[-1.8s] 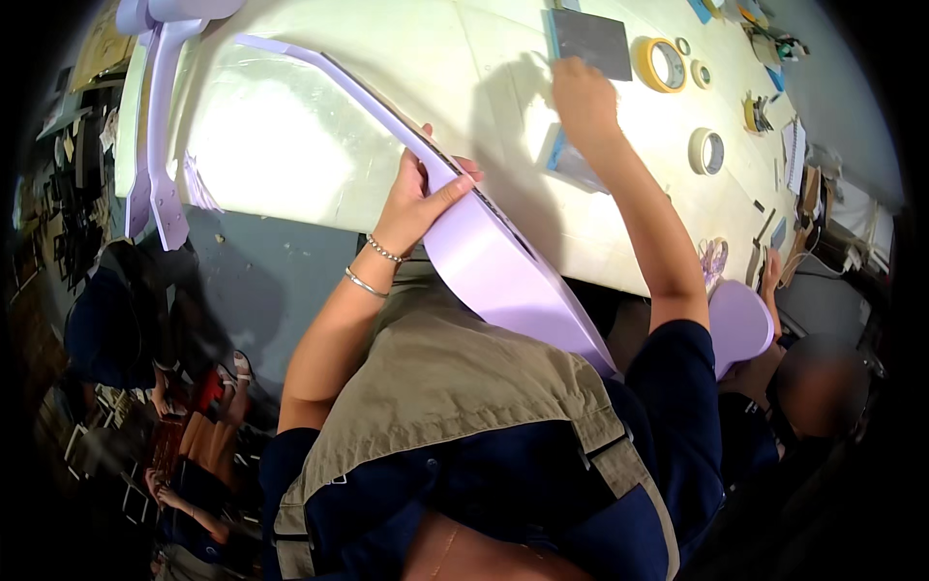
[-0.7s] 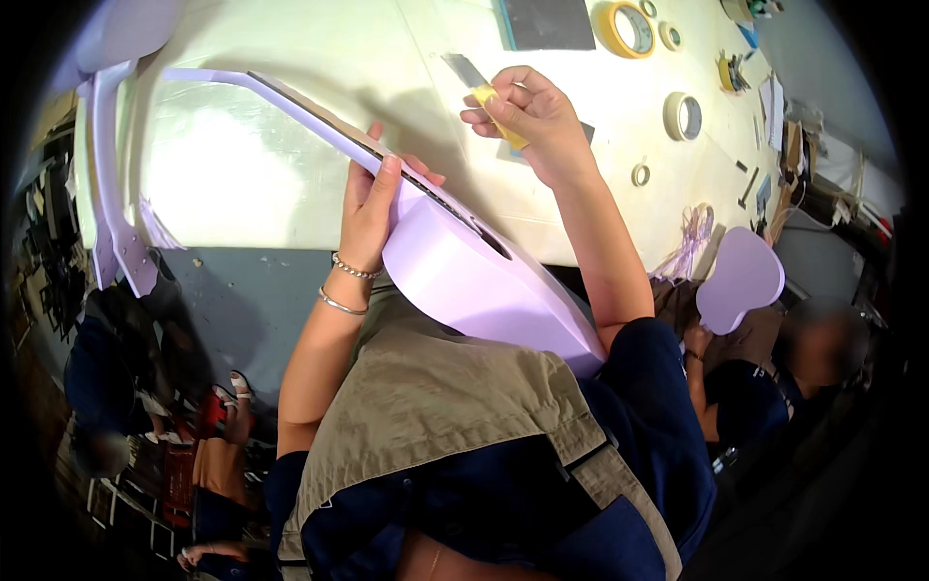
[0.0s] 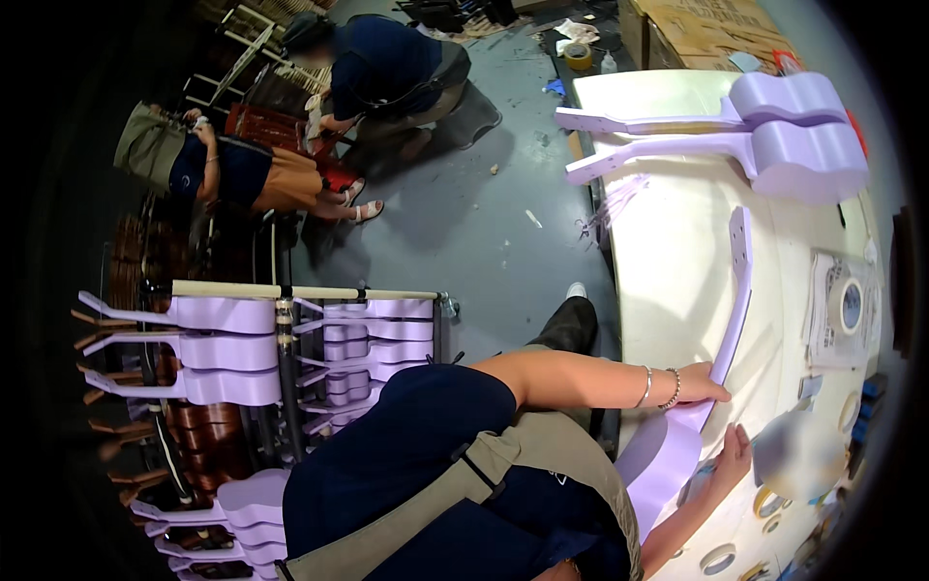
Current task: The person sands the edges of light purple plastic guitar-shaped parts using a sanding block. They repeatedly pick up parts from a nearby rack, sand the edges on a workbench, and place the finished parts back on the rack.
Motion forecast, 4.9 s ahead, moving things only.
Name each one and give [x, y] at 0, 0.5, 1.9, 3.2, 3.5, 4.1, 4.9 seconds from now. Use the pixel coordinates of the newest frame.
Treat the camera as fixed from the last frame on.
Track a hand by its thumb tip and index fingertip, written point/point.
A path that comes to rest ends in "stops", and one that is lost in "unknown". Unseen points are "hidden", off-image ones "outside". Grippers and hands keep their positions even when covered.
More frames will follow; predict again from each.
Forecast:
light purple ukulele: [679, 436] [685, 433] [687, 419] [684, 426] [684, 426] [661, 438] [658, 442]
left hand: [732, 395]/[718, 388] [741, 370]/[724, 373] [739, 369]/[721, 370] [742, 368]/[719, 379] [739, 369]/[719, 376] [733, 369]/[721, 371] [730, 366]/[716, 376]
right hand: [732, 429]/[741, 425] [711, 438]/[714, 424] [684, 263]/[695, 210] [728, 427]/[711, 446] [738, 430]/[715, 442] [717, 445]/[722, 434] [716, 433]/[712, 427]

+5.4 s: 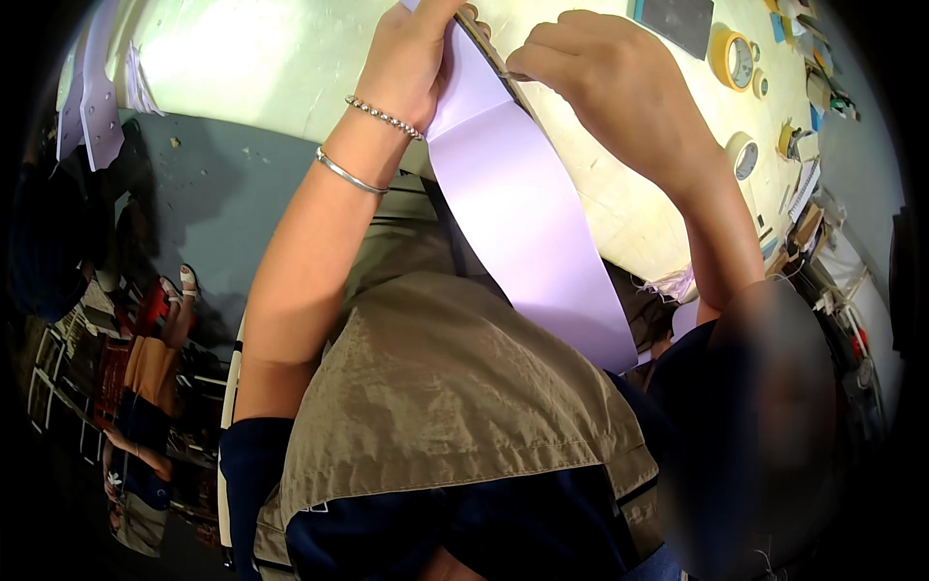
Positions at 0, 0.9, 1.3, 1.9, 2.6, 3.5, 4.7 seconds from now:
light purple ukulele: [493, 160] [489, 159] [490, 163] [472, 164] [471, 170] [468, 172] [509, 144]
scraper blade with yellow taped handle: [520, 77] hidden hidden [511, 104] hidden [546, 179] [603, 62]
left hand: outside/[463, 10] outside/[464, 7] outside/[466, 9] outside/[445, 7] outside/[441, 5] outside/[436, 3] [516, 76]/[471, 35]
right hand: [549, 74]/[539, 70] [557, 84]/[565, 91] [564, 99]/[553, 94] [558, 105]/[560, 105] [578, 169]/[584, 172] [587, 178]/[588, 177] [574, 68]/[573, 56]

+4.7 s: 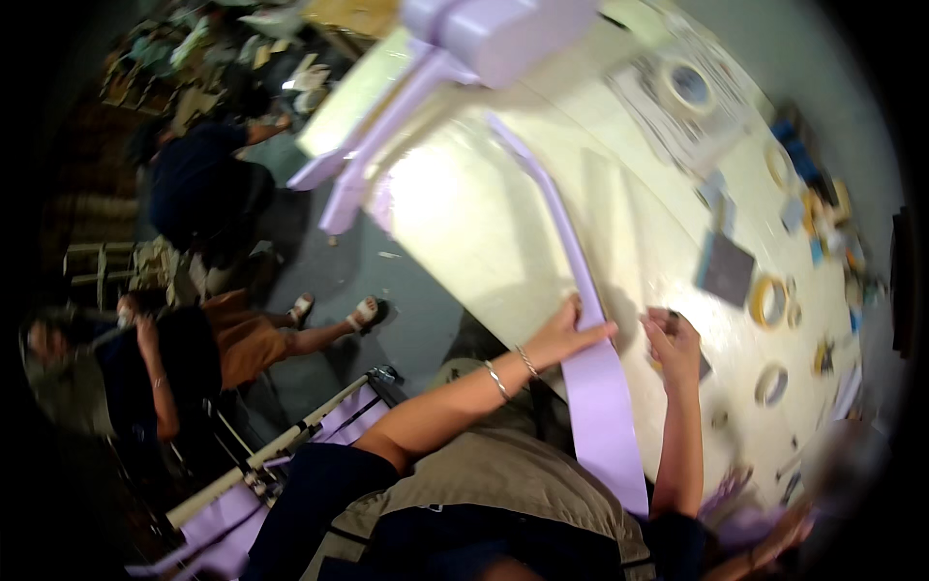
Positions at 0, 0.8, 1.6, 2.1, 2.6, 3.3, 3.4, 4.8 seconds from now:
light purple ukulele: [595, 370] [617, 329] [621, 335] [625, 334] [623, 336] [600, 326] [603, 335] [600, 367]
scraper blade with yellow taped handle: [668, 320] hidden hidden hidden hidden [681, 276] [687, 276] [623, 258]
left hand: [611, 326]/[591, 290] [610, 282]/[609, 273] [612, 278]/[613, 272] [618, 280]/[614, 268] [618, 277]/[616, 268] [597, 235]/[608, 255] [594, 234]/[607, 254] [588, 301]/[597, 281]
right hand: [648, 323]/[650, 314] [642, 292]/[642, 283] [650, 264]/[643, 270] [666, 256]/[651, 258] [668, 274]/[671, 254] [701, 300]/[703, 266] [697, 290]/[699, 258] [605, 267]/[599, 259]

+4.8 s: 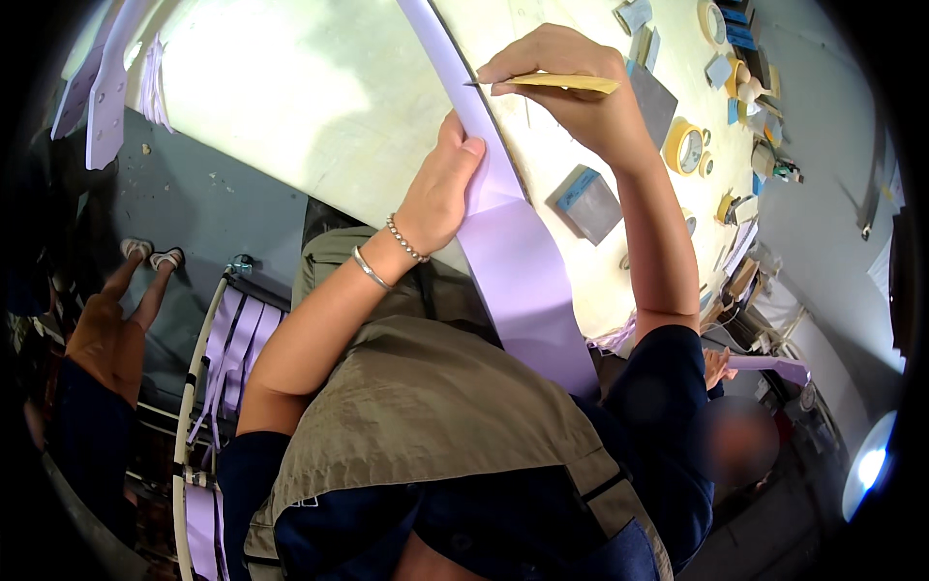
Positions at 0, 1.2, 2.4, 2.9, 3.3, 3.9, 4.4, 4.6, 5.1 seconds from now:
light purple ukulele: [501, 225] [497, 230] [496, 235] [481, 231] [486, 231] [490, 233] [497, 230] [503, 227] [508, 231]
scraper blade with yellow taped handle: [549, 83] [577, 146] [585, 41] stops
gray and blue sanding block: [586, 203] [586, 203] [586, 203] [586, 197] [570, 207] [555, 180] [527, 123] [506, 93] outside
left hand: [476, 138]/[480, 107] [463, 137]/[467, 96] [507, 173]/[475, 92] [454, 103]/[469, 97] [454, 101]/[475, 97] [450, 102]/[474, 99] [459, 112]/[484, 116] [461, 114]/[487, 121] [474, 122]/[485, 107]
right hand: [507, 93]/[499, 81] [534, 151]/[528, 139] [585, 148]/[600, 117] [573, 200]/[587, 143] [566, 194]/[565, 147] [541, 164]/[552, 119] [506, 79]/[518, 48] [489, 41]/[502, 22] outside

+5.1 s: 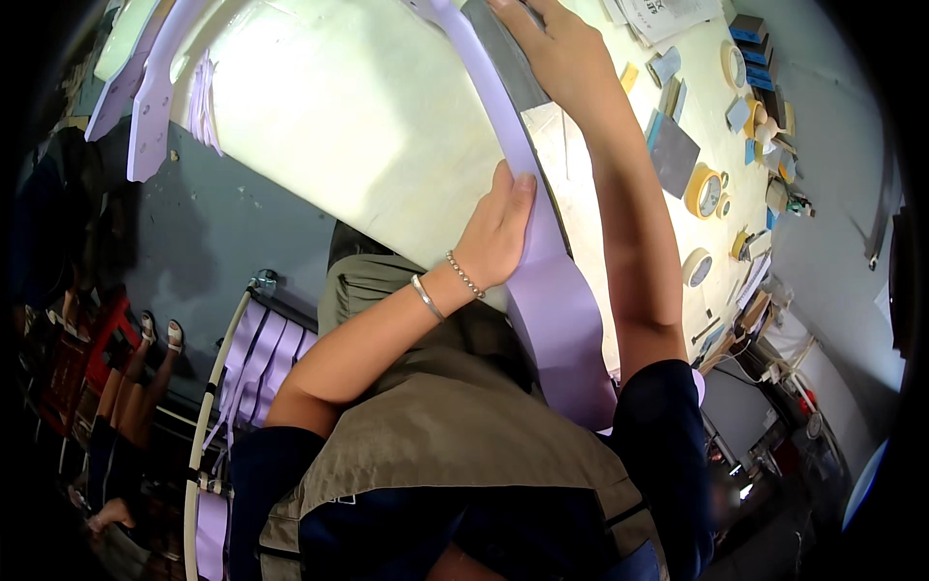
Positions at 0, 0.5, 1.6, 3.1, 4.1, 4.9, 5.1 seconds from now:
light purple ukulele: [544, 276] [545, 280] [509, 96] [495, 99] [505, 93] [541, 180] [556, 236]
gray and blue sanding block: [511, 55] [652, 202] [695, 257] [650, 189] [638, 192] [639, 304] [629, 326]
left hand: [519, 176]/[526, 157] [555, 194]/[533, 163] [563, 200]/[567, 198] [569, 219]/[561, 221] [564, 218]/[555, 217] [554, 254]/[584, 253] [605, 159]/[612, 127]
right hand: [504, 17]/[517, 18] [659, 160]/[647, 129] [722, 230]/[711, 193] [672, 162]/[657, 130] [660, 161]/[646, 129] [646, 271]/[647, 244] [620, 295]/[625, 270]

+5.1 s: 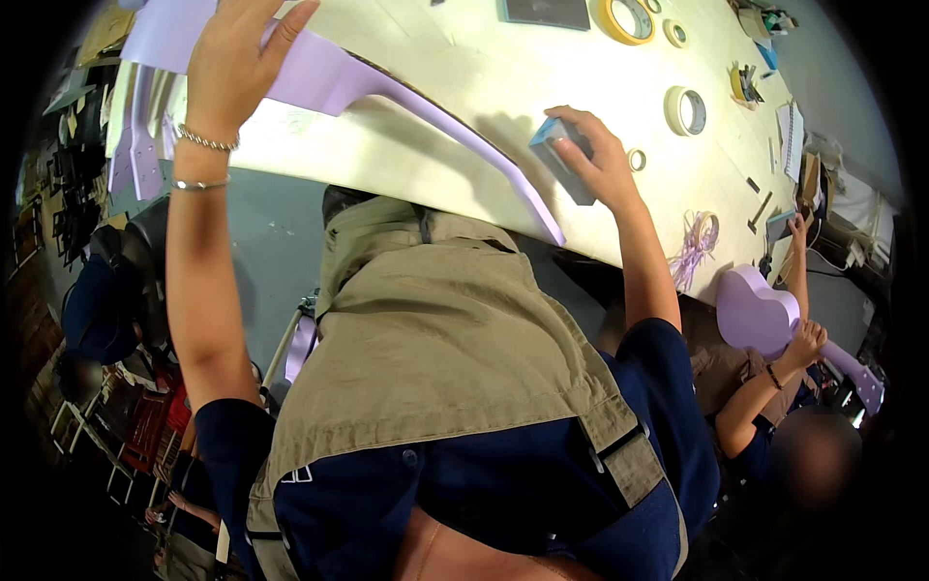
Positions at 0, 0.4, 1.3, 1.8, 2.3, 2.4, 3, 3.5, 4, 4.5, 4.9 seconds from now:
light purple ukulele: [327, 76] [323, 79] [320, 76] [310, 75] [310, 71] [308, 72] [305, 65] [304, 51] [321, 90] stops
scraper blade with yellow taped handle: outside outside outside outside outside outside outside outside [479, 71] [409, 29] [361, 46]
gray and blue sanding block: [563, 160] [545, 156] [520, 138] [426, 81] [391, 56] [416, 68] [527, 22] stops
long clear plastic strip: hidden hidden hidden hidden hidden hidden outside outside [385, 57] [366, 53] [362, 55]
left hand: [304, 9]/outside [310, 15]/[309, 17] [304, 10]/[308, 15] [300, 4]/[303, 24] outside/[306, 19] [295, 5]/[303, 23] [293, 3]/[304, 25] [299, 32]/[305, 21] [408, 84]/[412, 80] [404, 67]/[407, 82] [408, 72]/[408, 81]
right hand: [556, 141]/[553, 116] [527, 157]/[531, 126] [505, 144]/[510, 112] [416, 81]/[425, 51] [385, 67]/[401, 37] [409, 75]/[420, 45] outside [403, 8]/outside [470, 101]/[463, 83] [430, 47]/[413, 40] [396, 51]/[384, 46]

